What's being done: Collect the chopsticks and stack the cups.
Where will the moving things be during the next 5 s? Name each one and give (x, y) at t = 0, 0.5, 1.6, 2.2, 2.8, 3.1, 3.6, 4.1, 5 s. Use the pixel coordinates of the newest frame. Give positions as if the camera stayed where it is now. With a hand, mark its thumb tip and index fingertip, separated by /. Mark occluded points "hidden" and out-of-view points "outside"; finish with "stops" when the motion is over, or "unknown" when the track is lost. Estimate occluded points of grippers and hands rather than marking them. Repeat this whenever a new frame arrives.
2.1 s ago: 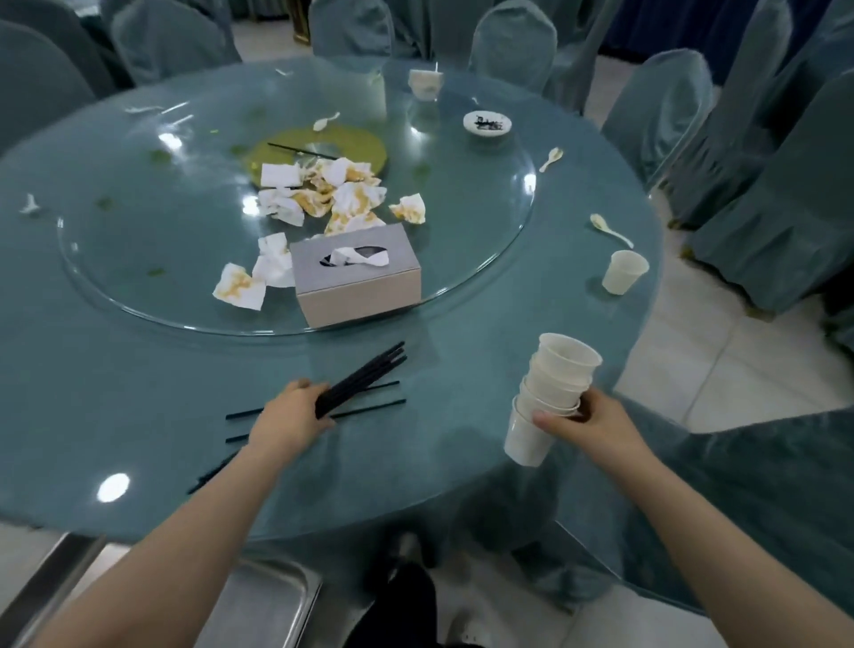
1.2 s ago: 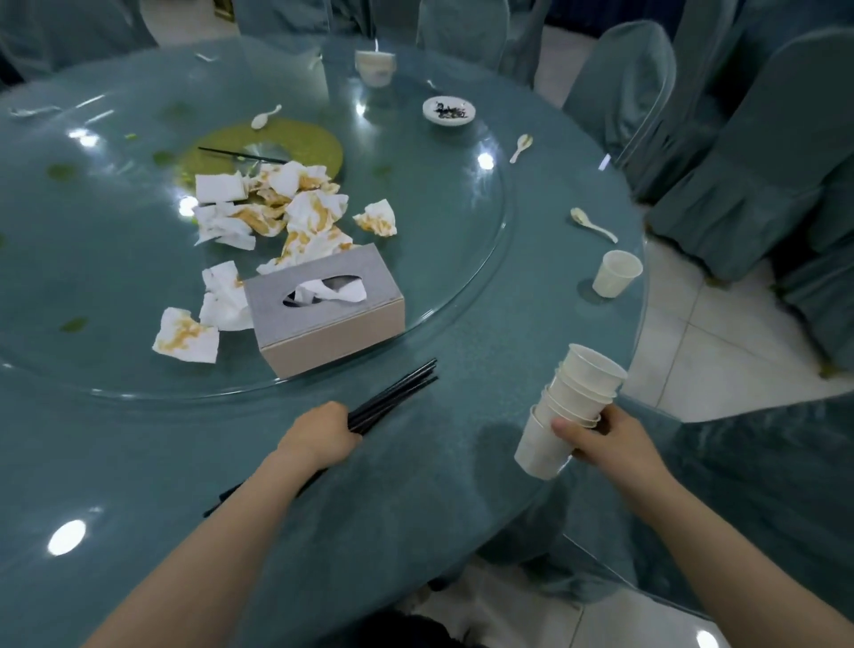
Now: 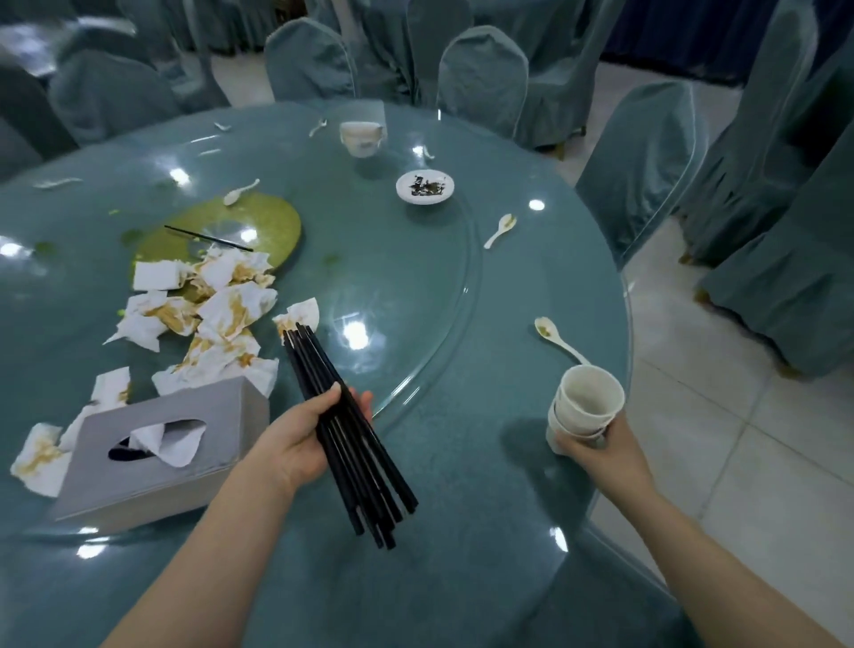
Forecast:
bundle of black chopsticks: (344, 434) (281, 406) (271, 444) outside outside outside outside (596, 184) (290, 208)
stack of white paper cups: (584, 409) (534, 370) (578, 536) hidden hidden outside outside (674, 84) (380, 124)
left hand: (348, 388)/(355, 392) (281, 357)/(287, 357) (293, 389)/(283, 403) outside outside outside (849, 207)/outside (578, 145)/(591, 139) (281, 200)/(283, 199)
right hand: (551, 437)/(580, 399) (503, 406)/(519, 369) (502, 580)/(543, 525) unknown

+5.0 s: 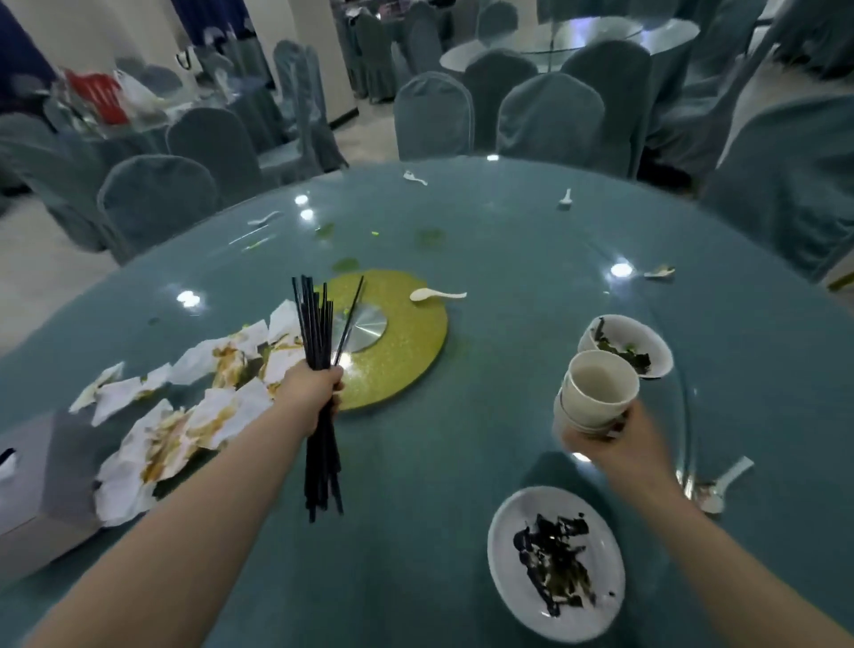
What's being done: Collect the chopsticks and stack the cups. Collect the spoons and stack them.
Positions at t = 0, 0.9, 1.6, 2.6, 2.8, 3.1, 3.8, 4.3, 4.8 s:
bundle of black chopsticks: (319, 394) (331, 346) (389, 468) (462, 498) (466, 507) (467, 498) stops
stack of white paper cups: (594, 398) (556, 370) (568, 395) stops
left hand: (337, 372)/(334, 376) (340, 340)/(333, 343) (412, 472)/(401, 477) (476, 511)/(445, 474) (458, 545)/(432, 496) (347, 639)/(351, 605) outside outside outside
right hand: (554, 433)/(581, 395) (528, 407)/(550, 357) (598, 476)/(634, 430) outside/(664, 627) outside outside outside outside outside

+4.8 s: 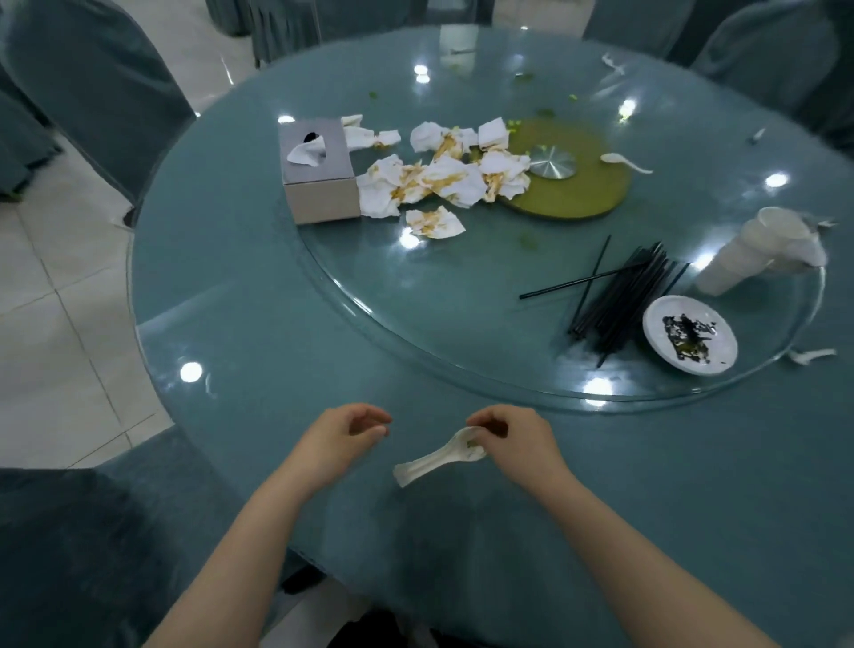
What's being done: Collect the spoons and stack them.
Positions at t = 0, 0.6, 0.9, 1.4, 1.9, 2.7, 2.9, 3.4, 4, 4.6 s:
white ceramic spoon: (442, 456) (659, 332) (676, 291) (643, 309) (723, 396) hidden hidden hidden hidden hidden
white ceramic spoon: (810, 355) (810, 355) (812, 358) (761, 412) (850, 534) hidden hidden hidden outside outside
left hand: (381, 430)/(391, 422) (652, 345)/(654, 361) (676, 302)/(685, 319) (645, 323)/(656, 337) (699, 415)/(701, 433) unknown
right hand: (475, 433)/(464, 429) (756, 382)/(760, 376) (810, 374)/(803, 366) (794, 413)/(793, 418) outside unknown

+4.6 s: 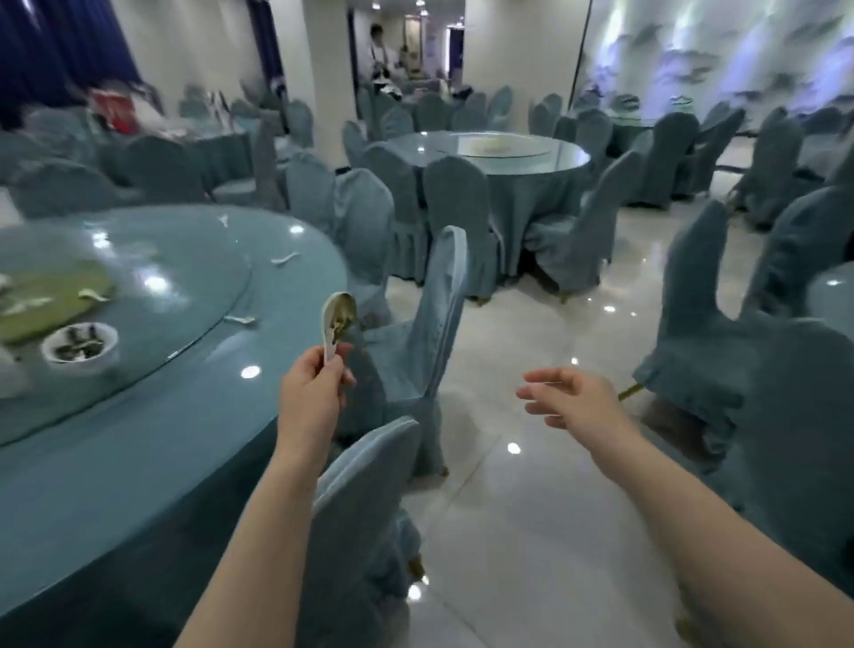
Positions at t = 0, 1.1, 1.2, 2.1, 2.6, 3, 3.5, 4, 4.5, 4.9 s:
white ceramic spoon: (336, 323) (247, 227) (233, 230) (177, 246) (212, 233) (218, 238) (221, 248) (236, 247) (255, 266) (262, 267)
white ceramic spoon: (181, 351) (181, 351) (181, 351) (229, 326) (265, 282) (274, 260) (276, 280) (254, 287) (229, 311) (231, 329)
white ceramic spoon: (240, 319) (240, 319) (240, 319) (240, 319) (240, 319) (240, 319) (278, 277) (260, 277) (245, 287) (250, 301)
left hand: (334, 358)/(353, 351) (236, 274)/(244, 265) (225, 278)/(233, 270) (172, 298)/(178, 293) (208, 275)/(215, 272) (213, 280)/(221, 277) (216, 291)/(225, 289) (228, 297)/(236, 292) (244, 315)/(252, 313) (251, 309)/(253, 309)
right hand: (526, 385)/(524, 379) (349, 257)/(347, 262) (337, 263)/(335, 267) (250, 317)/(232, 325) (279, 278)/(264, 275) (281, 258)/(284, 260) (282, 277)/(285, 282) (272, 279)/(254, 278) (250, 289)/(252, 291) (257, 305)/(249, 299)

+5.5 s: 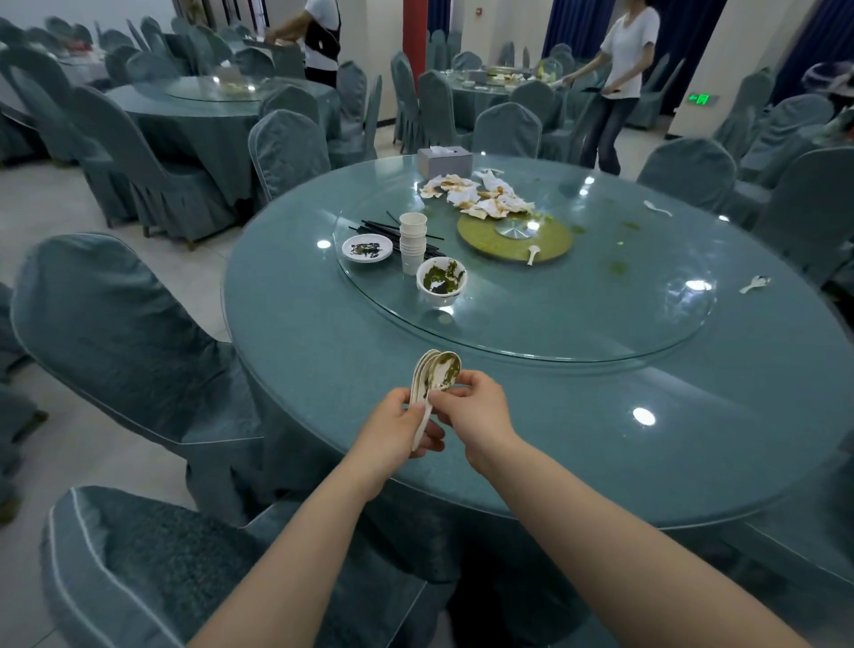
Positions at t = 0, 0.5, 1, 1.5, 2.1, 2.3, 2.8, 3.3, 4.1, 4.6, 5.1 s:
white ceramic spoon: (438, 381) (447, 363) (446, 291) (466, 251) (452, 244) (460, 240) (480, 194) (477, 223) hidden hidden hidden
white ceramic spoon: (532, 254) (532, 254) (532, 254) (532, 254) (534, 251) (535, 259) (553, 243) (536, 224) outside outside outside
left hand: (423, 395)/(434, 400) (427, 369)/(435, 392) (443, 302)/(445, 311) (464, 263)/(463, 267) (451, 255)/(454, 259) (458, 251)/(461, 255) (476, 205)/(479, 219) (466, 234)/(470, 265) outside outside outside
right hand: (431, 394)/(443, 376) (436, 373)/(442, 366) (438, 303)/(445, 294) (506, 276)/(505, 275) (531, 259)/(542, 259) (536, 271)/(542, 276) (562, 262)/(561, 262) (534, 263)/(543, 261) outside outside outside

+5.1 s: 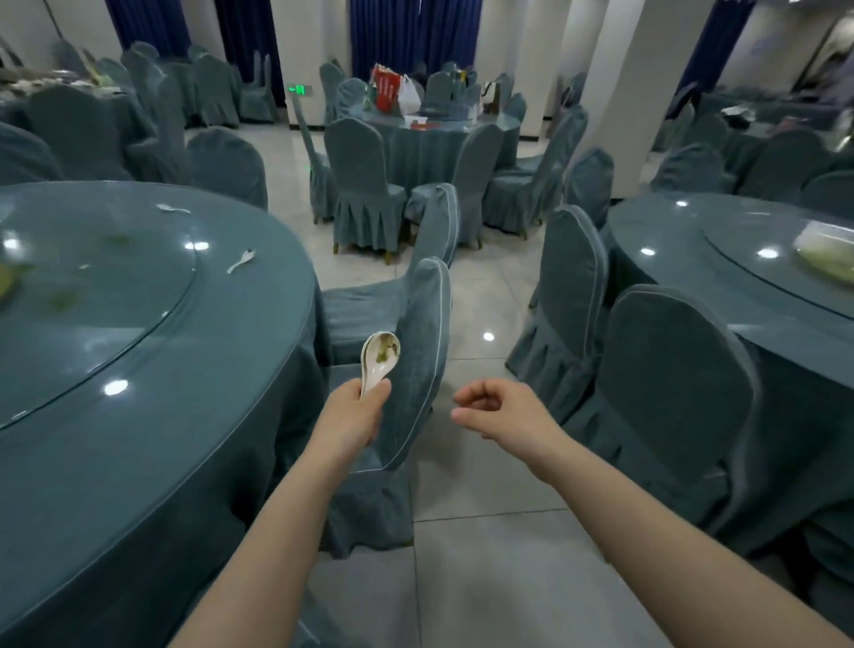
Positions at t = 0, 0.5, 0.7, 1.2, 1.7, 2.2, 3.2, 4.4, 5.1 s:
white ceramic spoon: (378, 362) (480, 240) (473, 220) (417, 171) (363, 161) (315, 189) (270, 249) hidden hidden
white ceramic spoon: (242, 261) (242, 261) (242, 261) (242, 261) (242, 261) (242, 261) (247, 264) (305, 207) (344, 156)
left hand: (384, 381)/(378, 404) (469, 266)/(475, 275) (460, 249)/(464, 256) (409, 197)/(411, 203) (352, 186)/(354, 191) (305, 216)/(309, 226) (270, 282)/(275, 284) (316, 201)/(317, 205) (352, 155)/(355, 159)
right hand: (450, 414)/(457, 403) (547, 279)/(546, 270) (533, 244)/(530, 239) (466, 188)/(464, 184) (393, 166)/(390, 163) (333, 203)/(329, 201) (256, 252)/(256, 254) (300, 196)/(302, 190) (364, 140)/(364, 141)

